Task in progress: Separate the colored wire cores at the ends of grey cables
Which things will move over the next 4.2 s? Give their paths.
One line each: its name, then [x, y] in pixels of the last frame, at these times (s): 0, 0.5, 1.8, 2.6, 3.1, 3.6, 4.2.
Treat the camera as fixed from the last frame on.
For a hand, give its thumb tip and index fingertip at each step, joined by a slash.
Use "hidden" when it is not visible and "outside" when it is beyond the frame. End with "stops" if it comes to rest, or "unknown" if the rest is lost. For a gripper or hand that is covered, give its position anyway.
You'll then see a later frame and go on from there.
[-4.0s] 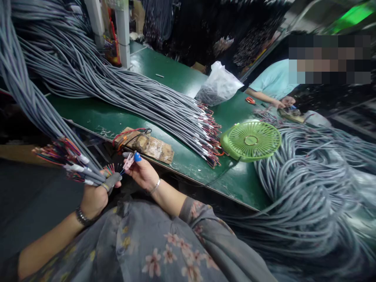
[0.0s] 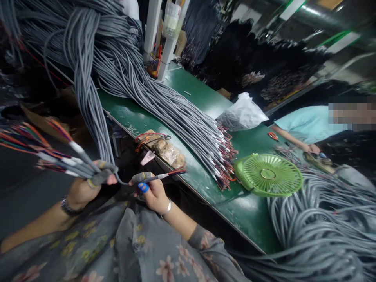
bundle of grey cables with colored wire ends: [88, 166] [100, 141] [110, 159] [112, 154] [112, 150] [111, 150] [114, 152]
left hand: [109, 173]/[109, 173] [133, 165]/[133, 159] unknown
right hand: [139, 183]/[129, 184] [123, 184]/[123, 186] [127, 172]/[136, 175] [128, 174]/[137, 174] [130, 172]/[135, 172] stops

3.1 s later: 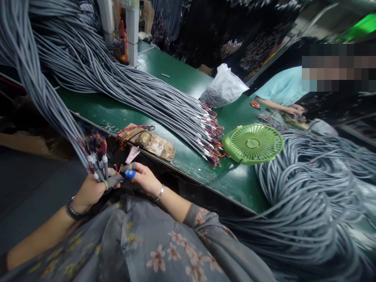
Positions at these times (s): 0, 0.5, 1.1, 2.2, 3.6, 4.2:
bundle of grey cables with colored wire ends: [91, 157] [90, 157] [94, 159] [94, 159] [94, 150] [90, 151]
left hand: [126, 177]/[118, 185] [125, 178]/[120, 183] [127, 177]/[120, 186] [124, 180]/[114, 190] [127, 174]/[121, 176] [128, 171]/[119, 182]
right hand: [117, 175]/[124, 173] [117, 173]/[128, 173] [117, 174]/[125, 172] [128, 162]/[135, 168] [135, 141]/[126, 156] [131, 144]/[125, 155]

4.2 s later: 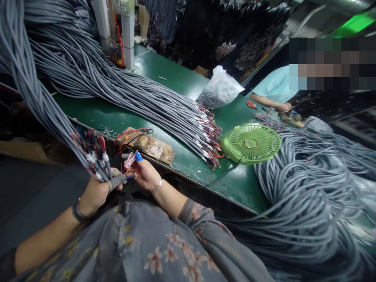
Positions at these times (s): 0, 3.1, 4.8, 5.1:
bundle of grey cables with colored wire ends: [89, 157] [85, 160] [85, 169] [85, 158]
left hand: [128, 176]/[119, 187] [124, 172]/[120, 184] [124, 183]/[119, 192] [124, 176]/[120, 183]
right hand: [130, 148]/[125, 160] [131, 152]/[129, 160] [119, 177]/[124, 179] [134, 149]/[128, 162]

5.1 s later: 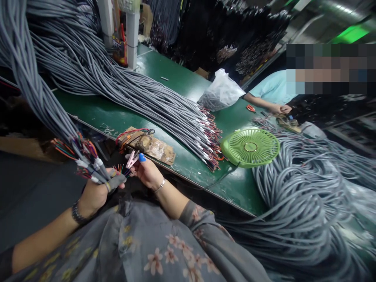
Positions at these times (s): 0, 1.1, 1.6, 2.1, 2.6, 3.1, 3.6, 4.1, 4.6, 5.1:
bundle of grey cables with colored wire ends: [85, 157] hidden [86, 155] [85, 162] [93, 166] [95, 168] [91, 163] [91, 153] [94, 155] [89, 157]
right hand: [135, 149]/[128, 162] [135, 146]/[128, 160] [134, 145]/[124, 156] [125, 171]/[127, 176] [120, 182]/[124, 177] [117, 178]/[122, 177] [122, 175]/[124, 177] [134, 151]/[128, 166] [134, 144]/[125, 157] [132, 149]/[128, 160]

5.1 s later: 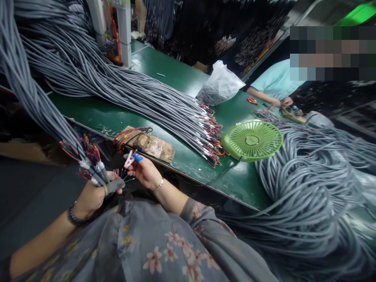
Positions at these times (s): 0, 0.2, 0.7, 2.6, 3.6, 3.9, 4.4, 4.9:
bundle of grey cables with colored wire ends: [87, 159] [87, 157] [90, 155] hidden [79, 159] [85, 153] [91, 157] [77, 162]
left hand: [126, 180]/[119, 190] [128, 178]/[120, 187] [130, 177]/[122, 183] unknown

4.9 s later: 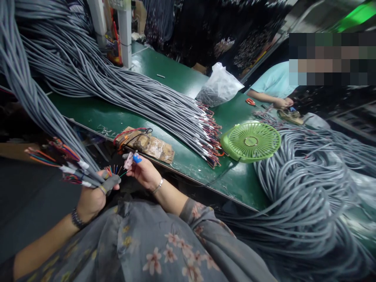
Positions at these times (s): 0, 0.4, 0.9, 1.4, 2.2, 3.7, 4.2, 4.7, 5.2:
bundle of grey cables with colored wire ends: [78, 163] [77, 158] [83, 160] [82, 168] [90, 170] [77, 165] [83, 157] [81, 160] [78, 160]
right hand: [129, 150]/[127, 161] [130, 149]/[127, 161] [129, 147]/[125, 156] [119, 172]/[123, 176] [115, 183]/[124, 179] [120, 173]/[126, 176] [133, 146]/[125, 159] [134, 145]/[127, 161] [131, 148]/[126, 160]

